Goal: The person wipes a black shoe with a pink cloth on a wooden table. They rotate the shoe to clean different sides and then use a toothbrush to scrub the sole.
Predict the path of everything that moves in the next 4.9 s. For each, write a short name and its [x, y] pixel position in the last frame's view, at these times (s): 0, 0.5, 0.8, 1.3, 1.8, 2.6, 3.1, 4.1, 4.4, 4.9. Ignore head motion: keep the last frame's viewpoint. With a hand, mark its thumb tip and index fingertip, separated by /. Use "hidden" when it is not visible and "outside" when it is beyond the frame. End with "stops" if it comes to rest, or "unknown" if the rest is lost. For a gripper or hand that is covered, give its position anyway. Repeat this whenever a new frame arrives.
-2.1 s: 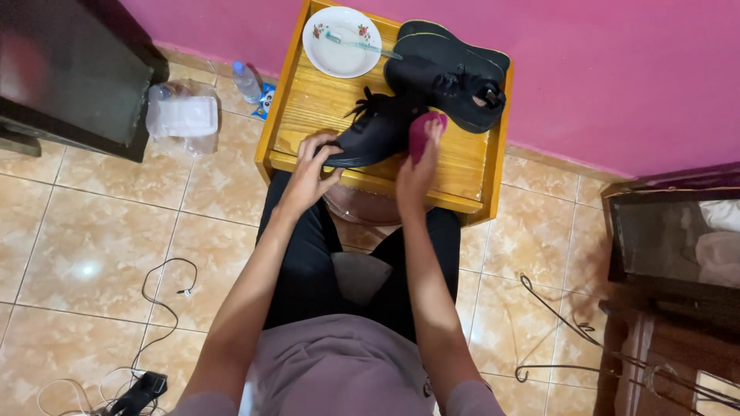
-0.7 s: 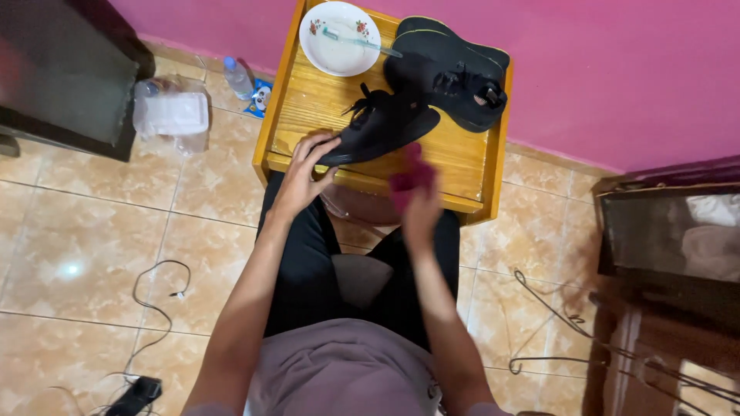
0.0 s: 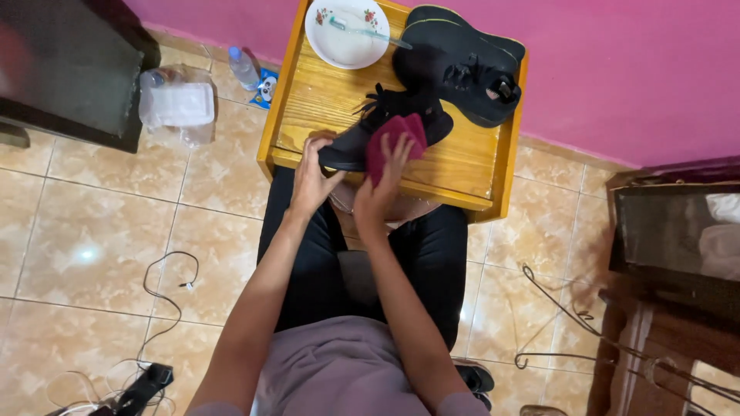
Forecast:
black lace-up shoe: [377, 128] [393, 130] [392, 126] [387, 128] [393, 132] [391, 126] [379, 127] [386, 129] stops
pink cloth: [394, 142] [335, 179] [369, 169] [427, 144] [468, 118] [421, 156] [429, 122] [438, 113] [388, 155] [447, 107]
left hand: [347, 168]/[331, 141] [329, 161]/[327, 142] [348, 168]/[331, 149] stops
right hand: [374, 171]/[383, 134] [330, 210]/[313, 177] [360, 206]/[360, 175] [423, 163]/[426, 153] [473, 119]/[477, 106] [428, 187]/[421, 157] [432, 145]/[442, 124] [437, 110]/[457, 112] [378, 152]/[389, 142] [450, 101]/[465, 94]

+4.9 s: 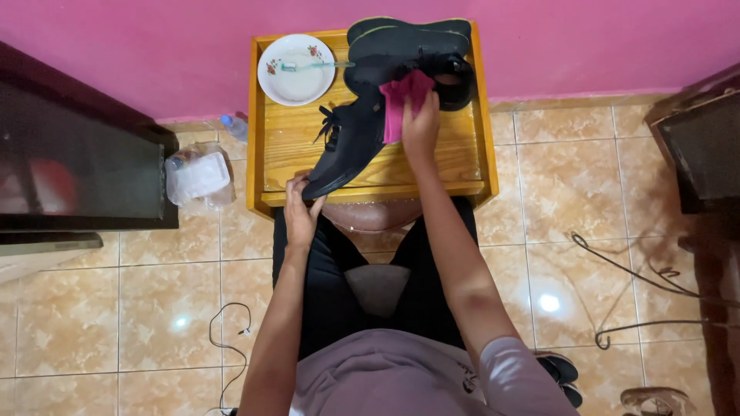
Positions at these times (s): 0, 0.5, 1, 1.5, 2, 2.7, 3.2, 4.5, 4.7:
pink cloth: [405, 103] [335, 192] [409, 110] [333, 195] [323, 206] [380, 140] [372, 152] [339, 188] [326, 202]
left hand: [326, 190]/[308, 180] [327, 192]/[307, 182] [329, 190]/[309, 179] [325, 195]/[311, 175] [298, 181]/[305, 169] [326, 190]/[312, 179] [328, 186]/[306, 178] [327, 191]/[307, 178] [325, 194]/[309, 177]
right hand: [404, 97]/[418, 86] [333, 186]/[343, 180] [408, 106]/[422, 98] [330, 192]/[344, 188] [323, 208]/[332, 196] [378, 138]/[382, 137] [369, 160]/[374, 153] [347, 201]/[332, 169] [332, 210]/[321, 177]

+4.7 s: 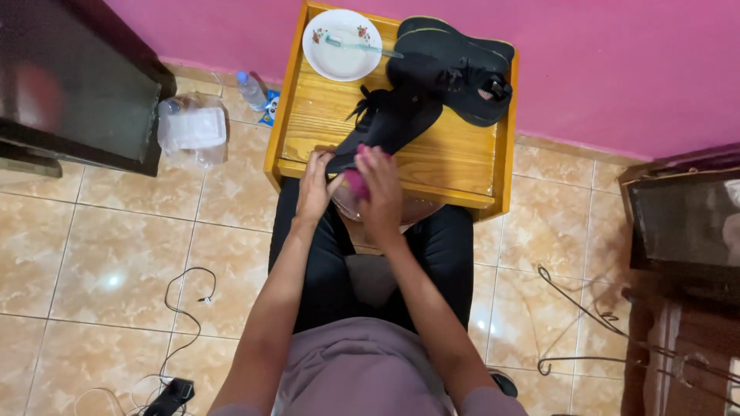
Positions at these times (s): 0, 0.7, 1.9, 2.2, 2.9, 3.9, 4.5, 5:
black lace-up shoe: [387, 126] [378, 128] [337, 131] [368, 131] [441, 145] [368, 143] [415, 133] [413, 140]
pink cloth: [357, 180] [430, 110] [388, 138] [389, 156] [501, 160] [434, 157] [428, 188] [433, 181]
left hand: [344, 174]/[335, 152] [350, 169]/[334, 151] [332, 152]/[316, 110] [381, 148]/[367, 103] [440, 175]/[445, 127] [350, 169]/[324, 145] [405, 172]/[407, 146] [405, 181]/[407, 160]
right hand: [361, 190]/[358, 154] [420, 134]/[431, 94] [396, 132]/[392, 129] [394, 140]/[388, 140] [493, 154]/[517, 152] [433, 152]/[445, 154] [441, 178]/[440, 159] [441, 199]/[432, 164]

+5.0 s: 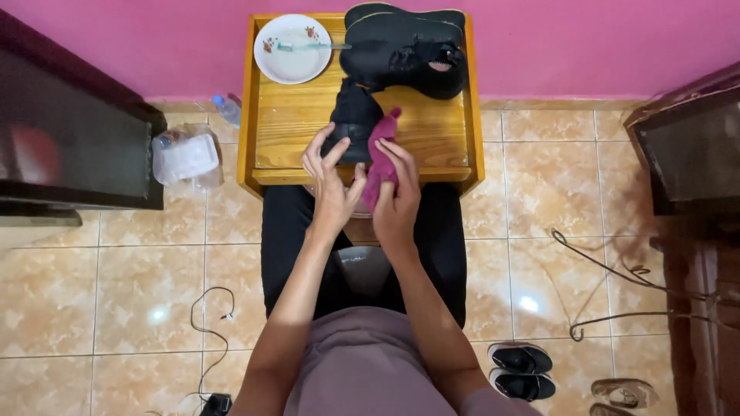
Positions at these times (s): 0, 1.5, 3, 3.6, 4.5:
black lace-up shoe: [355, 120] [329, 126] [336, 136] [327, 128] [331, 112]
pink cloth: [382, 156] [375, 125] [384, 147] [381, 139] [359, 165]
left hand: [360, 162]/[350, 141] [319, 159]/[282, 154] [334, 172]/[292, 168] [324, 169]/[289, 166] [344, 149]/[321, 116]
right hand: [394, 173]/[376, 139] [358, 144]/[371, 127] [390, 135]/[396, 122] [390, 130]/[393, 110] [362, 132]/[365, 127]

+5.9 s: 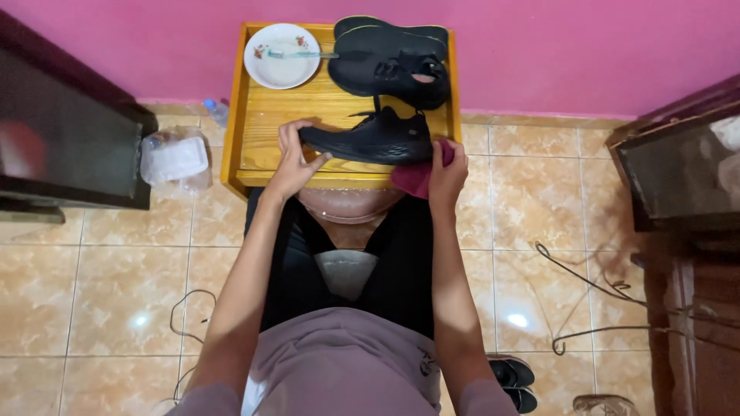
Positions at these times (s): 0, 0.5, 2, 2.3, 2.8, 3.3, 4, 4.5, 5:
black lace-up shoe: [372, 140] [320, 148] [329, 154] [328, 153] [325, 155] [327, 151] [325, 156] [321, 155] [334, 154]
pink cloth: [420, 172] [372, 157] [369, 166] [321, 197] [360, 171] [332, 184] [378, 141] [350, 175] [337, 195]
left hand: [331, 158]/[312, 124] [293, 182]/[263, 155] [312, 195]/[269, 178] [316, 193]/[270, 180] [307, 192]/[265, 180] [315, 193]/[271, 181] [314, 195]/[277, 182] [319, 192]/[281, 177] [326, 199]/[296, 175]
right hand: [434, 142]/[444, 141] [359, 153]/[376, 134] [372, 173]/[367, 150] [325, 207]/[318, 177] [359, 175]/[354, 154] [335, 197]/[334, 172] [378, 140]/[371, 124] [353, 174]/[348, 159] [344, 195]/[335, 173]

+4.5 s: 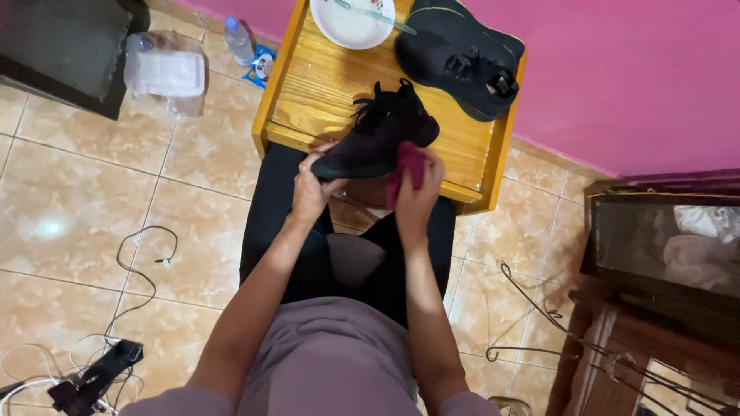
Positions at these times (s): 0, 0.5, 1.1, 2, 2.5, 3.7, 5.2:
black lace-up shoe: [376, 136] [389, 140] [434, 142] [358, 124] [354, 126] [388, 125] [366, 119]
pink cloth: [406, 170] [394, 190] [427, 209] [406, 160] [413, 137] [412, 168] [393, 146]
left hand: [360, 173]/[326, 147] [363, 182]/[345, 150] [409, 185]/[440, 162] [334, 157]/[297, 123] [329, 165]/[296, 135] [374, 165]/[361, 136] [328, 160]/[322, 118]
right hand: [408, 170]/[410, 153] [400, 191]/[402, 167] [439, 204]/[438, 185] [416, 158]/[419, 141] [424, 135]/[423, 118] [416, 160]/[421, 147] [386, 152]/[384, 132]

